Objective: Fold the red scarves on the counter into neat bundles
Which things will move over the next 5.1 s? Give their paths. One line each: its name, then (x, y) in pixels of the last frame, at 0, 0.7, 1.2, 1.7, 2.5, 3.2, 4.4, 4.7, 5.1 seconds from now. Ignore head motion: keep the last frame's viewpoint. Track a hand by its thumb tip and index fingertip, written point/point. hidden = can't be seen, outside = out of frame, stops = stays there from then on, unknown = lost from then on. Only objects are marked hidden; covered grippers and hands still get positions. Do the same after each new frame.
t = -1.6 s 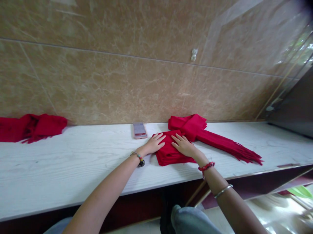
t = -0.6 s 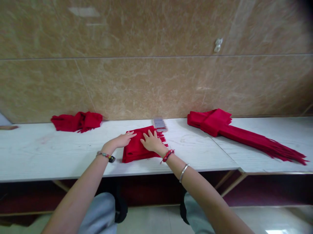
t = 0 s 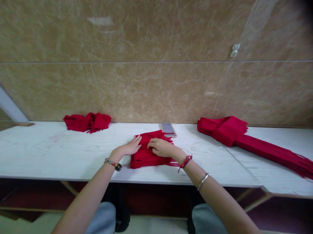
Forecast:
left hand: (141, 144)/(141, 136) (143, 153)/(144, 140) (148, 156)/(144, 140) (148, 155)/(143, 139) (147, 155)/(142, 137) (147, 155)/(141, 137) (148, 159)/(146, 141) (148, 158)/(146, 141) (163, 168)/(169, 146)
right hand: (153, 148)/(149, 149) (163, 151)/(160, 156) (153, 149)/(151, 151) (156, 138)/(153, 138) (154, 137)/(150, 136) (152, 138)/(148, 136) (158, 151)/(155, 155) (180, 149)/(178, 152) (173, 162)/(168, 153)

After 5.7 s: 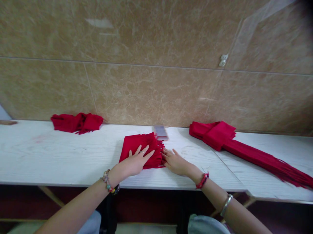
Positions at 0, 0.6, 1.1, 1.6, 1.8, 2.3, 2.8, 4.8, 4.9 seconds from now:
red fringed scarf: (142, 150) (133, 150) (127, 149) (125, 153) (127, 156) (130, 157) (130, 159) (114, 158) (111, 156)
left hand: (138, 164)/(154, 151) (121, 154)/(135, 143) unknown
right hand: (163, 162)/(157, 154) (164, 162)/(158, 155) (178, 164)/(169, 159) (151, 154)/(150, 144) (149, 159)/(148, 150) (165, 165)/(162, 155) (171, 165)/(166, 156) (181, 164)/(176, 153) (180, 164)/(175, 153)

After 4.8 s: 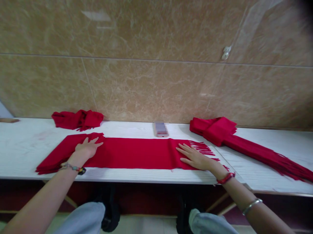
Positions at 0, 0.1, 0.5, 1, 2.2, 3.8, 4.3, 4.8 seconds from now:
right hand: (180, 160)/(176, 149) (179, 159)/(175, 149) (166, 159)/(162, 146) (168, 158)/(164, 149) (180, 139)/(179, 140) unknown

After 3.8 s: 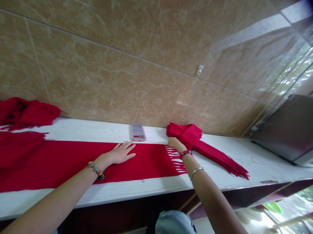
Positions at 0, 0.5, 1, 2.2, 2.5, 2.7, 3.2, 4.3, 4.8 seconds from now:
red fringed scarf: hidden (62, 163) (60, 163) (62, 161) (60, 161) (57, 162) (58, 163) (64, 182) (59, 183)

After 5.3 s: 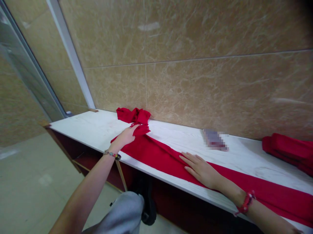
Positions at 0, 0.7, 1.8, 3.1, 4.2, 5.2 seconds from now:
red fringed scarf: (159, 156) (160, 155) (164, 153) (164, 153) (176, 153) (186, 154)
left hand: (132, 136)/(138, 125) (116, 131)/(120, 121) (158, 152)/(166, 151) (221, 177)/(225, 170) (260, 185)/(261, 173) (261, 187)/(266, 181)
right hand: (185, 168)/(179, 157) (205, 167)/(198, 157) (263, 183)/(238, 170) (269, 200)/(245, 185) (293, 187)/(279, 170) outside

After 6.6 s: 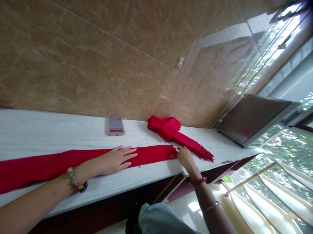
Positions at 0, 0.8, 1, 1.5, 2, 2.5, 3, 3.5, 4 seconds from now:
red fringed scarf: (49, 167) outside outside outside outside outside outside outside outside
left hand: (132, 163)/(138, 155) (107, 169)/(111, 164) (105, 158)/(115, 156) (116, 158)/(129, 156) (122, 153)/(122, 152) (125, 150)/(129, 149) (125, 148)/(131, 147) (129, 168)/(136, 157) (130, 166)/(136, 156)
right hand: (180, 152)/(176, 150) (142, 154)/(138, 146) (135, 150)/(132, 148) (145, 149)/(142, 148) (145, 150)/(142, 149) (149, 150)/(146, 150) (149, 148)/(146, 148) (146, 157)/(143, 148) (145, 157)/(139, 151)

